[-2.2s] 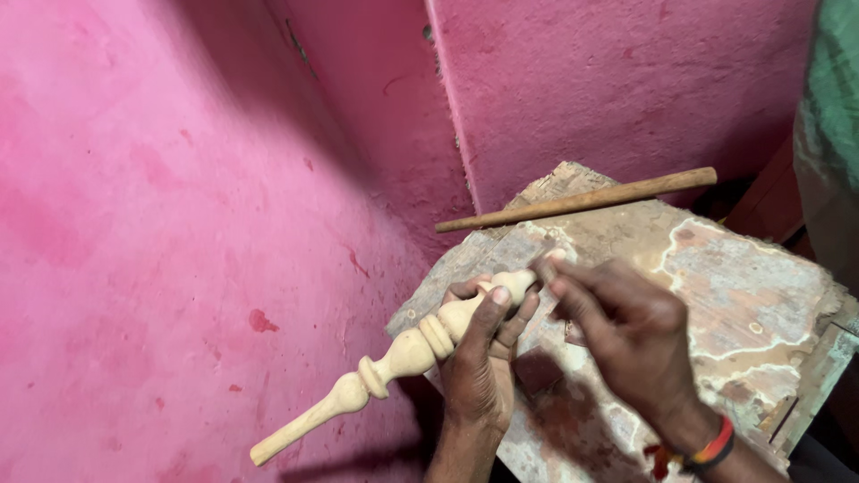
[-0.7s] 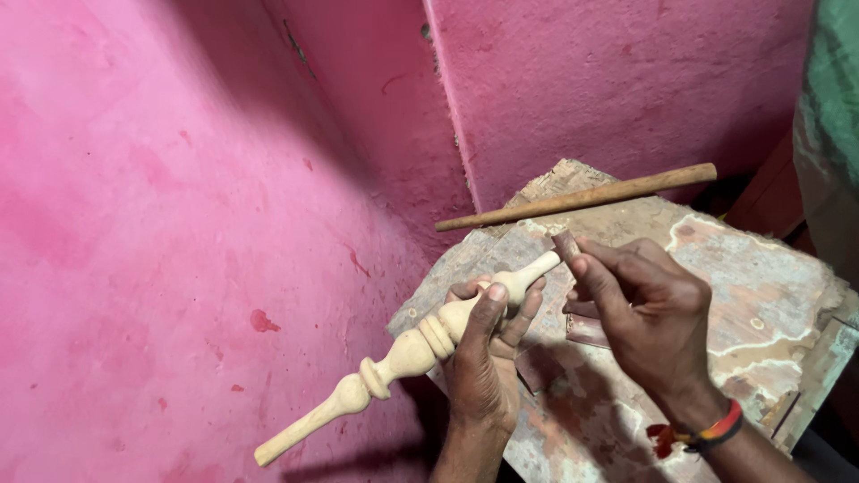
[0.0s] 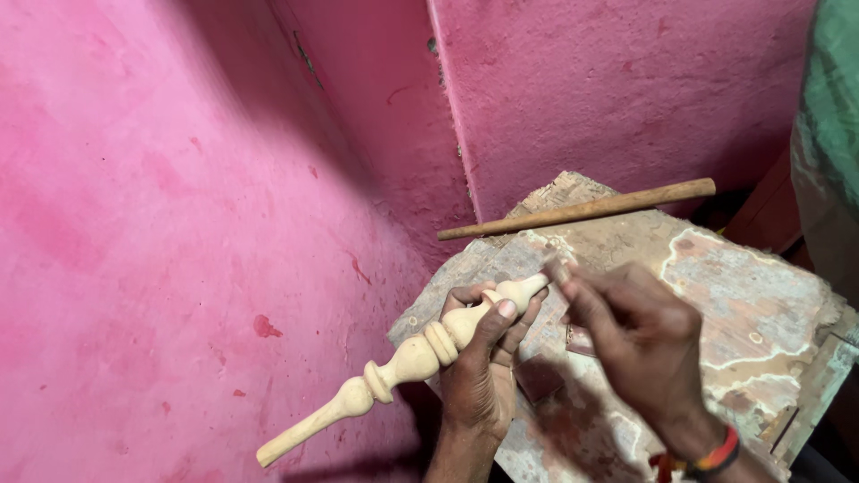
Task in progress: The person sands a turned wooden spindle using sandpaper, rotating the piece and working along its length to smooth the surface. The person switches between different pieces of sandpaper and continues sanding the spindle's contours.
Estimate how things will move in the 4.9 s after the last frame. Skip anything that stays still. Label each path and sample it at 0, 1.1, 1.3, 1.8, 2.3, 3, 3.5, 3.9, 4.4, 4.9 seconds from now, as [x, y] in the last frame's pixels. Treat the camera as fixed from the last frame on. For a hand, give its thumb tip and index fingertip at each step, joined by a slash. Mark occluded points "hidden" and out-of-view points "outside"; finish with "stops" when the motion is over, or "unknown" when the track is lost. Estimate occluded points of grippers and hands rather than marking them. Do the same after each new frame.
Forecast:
turned wooden spindle: [440, 343] [443, 344] [444, 344] [437, 340] [451, 336] [447, 330] [454, 334] stops
small rolled brown sandpaper: [556, 272] [563, 268] [550, 287] [551, 281] [571, 265] [572, 261] [566, 268] [577, 258] [582, 250] [581, 251]
left hand: [507, 307]/[487, 292] [521, 324]/[497, 288] [523, 328]/[499, 288] [516, 323]/[492, 279] [531, 326]/[503, 281] [522, 316]/[496, 276] [530, 322]/[501, 281] [527, 323]/[500, 289] [522, 319]/[490, 284] [523, 321]/[498, 277]
right hand: [571, 281]/[567, 265] [579, 288]/[574, 271] [579, 288]/[577, 276] [573, 291]/[572, 272] [585, 287]/[583, 268] [586, 292]/[583, 273] [580, 282]/[579, 264] [590, 285]/[588, 270] stops

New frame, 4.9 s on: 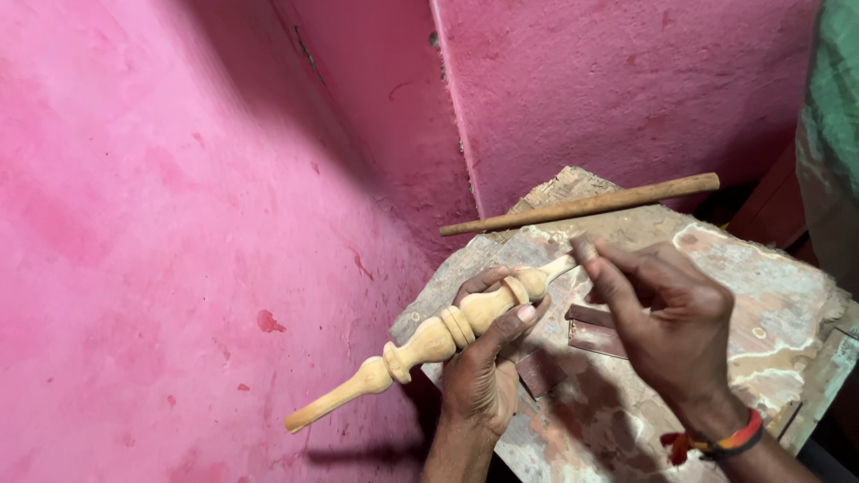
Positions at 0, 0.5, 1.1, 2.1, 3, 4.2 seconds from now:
small rolled brown sandpaper: [584, 250] [575, 260] [582, 254] [578, 256] [580, 256] [567, 269]

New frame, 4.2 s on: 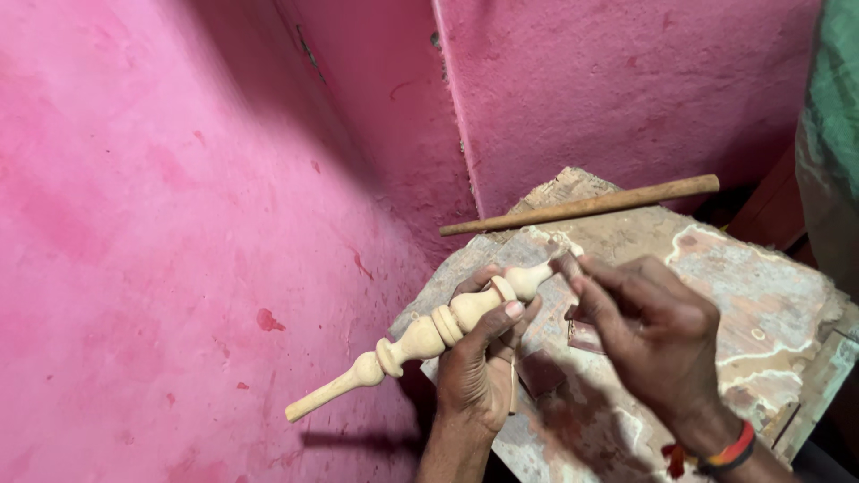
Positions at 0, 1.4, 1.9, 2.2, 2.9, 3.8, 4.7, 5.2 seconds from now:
turned wooden spindle: [446, 326] [450, 325] [492, 333] [562, 313] [543, 393] [546, 422] [534, 413] [534, 414]
small rolled brown sandpaper: [566, 267] [603, 255] [573, 271] [646, 242] [634, 236] [585, 254] [557, 264] [561, 287]
left hand: [515, 309]/[494, 271] [509, 301]/[488, 273] [558, 318]/[541, 297] [669, 420]/[649, 406] [562, 313]/[562, 291] [540, 305]/[556, 264] [523, 302]/[549, 271] [534, 305]/[550, 269]
right hand: [591, 277]/[591, 261] [620, 258]/[610, 271] [593, 271]/[565, 268] [660, 244]/[637, 251] [636, 248]/[615, 243] [605, 260]/[599, 244] [571, 287]/[566, 278] [583, 290]/[576, 282]

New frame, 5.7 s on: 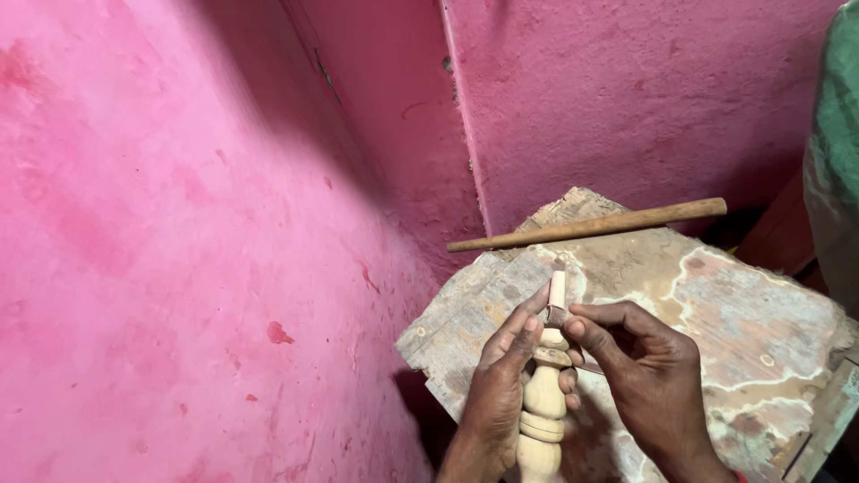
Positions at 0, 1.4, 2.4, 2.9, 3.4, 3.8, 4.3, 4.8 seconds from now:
small rolled brown sandpaper: [557, 317] [565, 303] [561, 304] [570, 296] [569, 274] [570, 282] [561, 296] [567, 301]
left hand: [535, 314]/[556, 283] [532, 310]/[555, 282] [539, 317]/[554, 285] [537, 317]/[559, 286] [532, 316]/[559, 289] [542, 322]/[560, 292] [539, 317]/[567, 299] [550, 324]/[571, 300]

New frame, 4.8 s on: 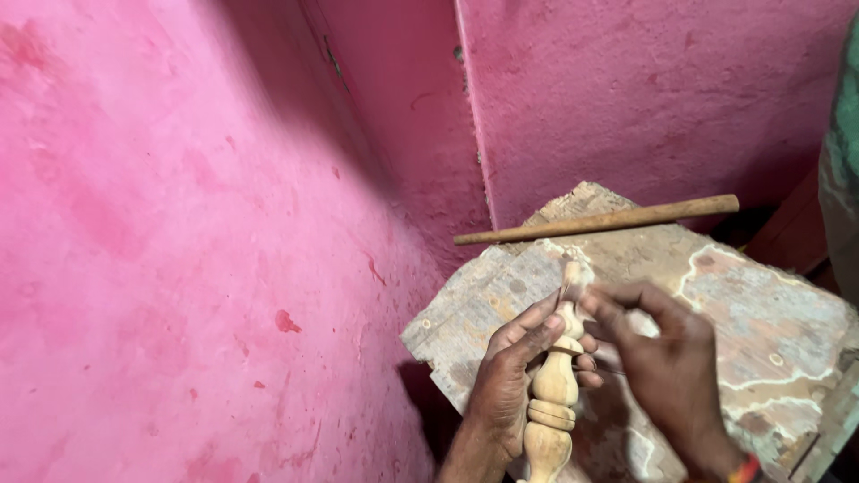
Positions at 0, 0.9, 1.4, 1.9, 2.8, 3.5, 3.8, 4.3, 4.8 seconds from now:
turned wooden spindle: [552, 415] [552, 405] [547, 401] [554, 408] [549, 396] [546, 387] [548, 387] [553, 385] [546, 386]
small rolled brown sandpaper: [573, 291] [580, 265] [573, 274] [565, 292] [567, 271] [561, 285] [565, 283] [579, 254] [564, 283]
left hand: [556, 314]/[577, 291] [556, 314]/[566, 278] stops
right hand: [591, 297]/[589, 287] [602, 289]/[598, 283] [591, 290]/[589, 280] [587, 292]/[584, 280] [582, 287]/[580, 277] [585, 278]/[583, 273] stops

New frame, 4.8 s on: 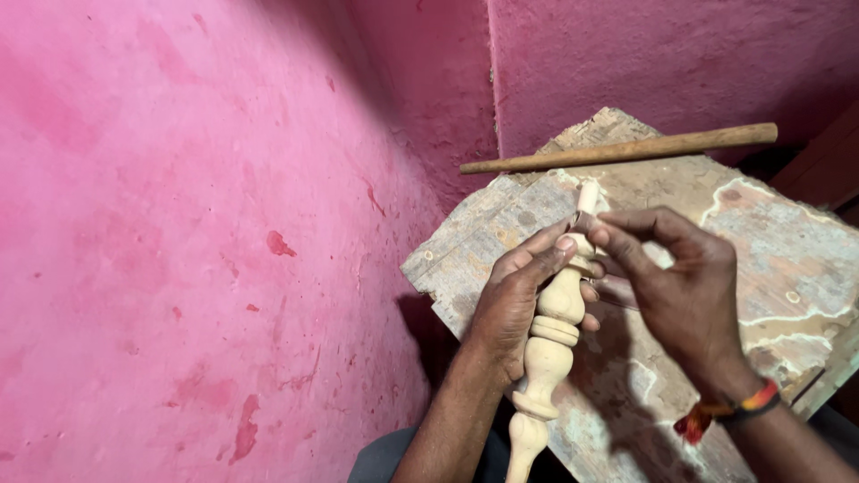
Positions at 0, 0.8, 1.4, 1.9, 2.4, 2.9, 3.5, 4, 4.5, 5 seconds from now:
small rolled brown sandpaper: [584, 223] [600, 194] [600, 193] [579, 226] [591, 198] [582, 221] [577, 224] [599, 194] [582, 220] [596, 192]

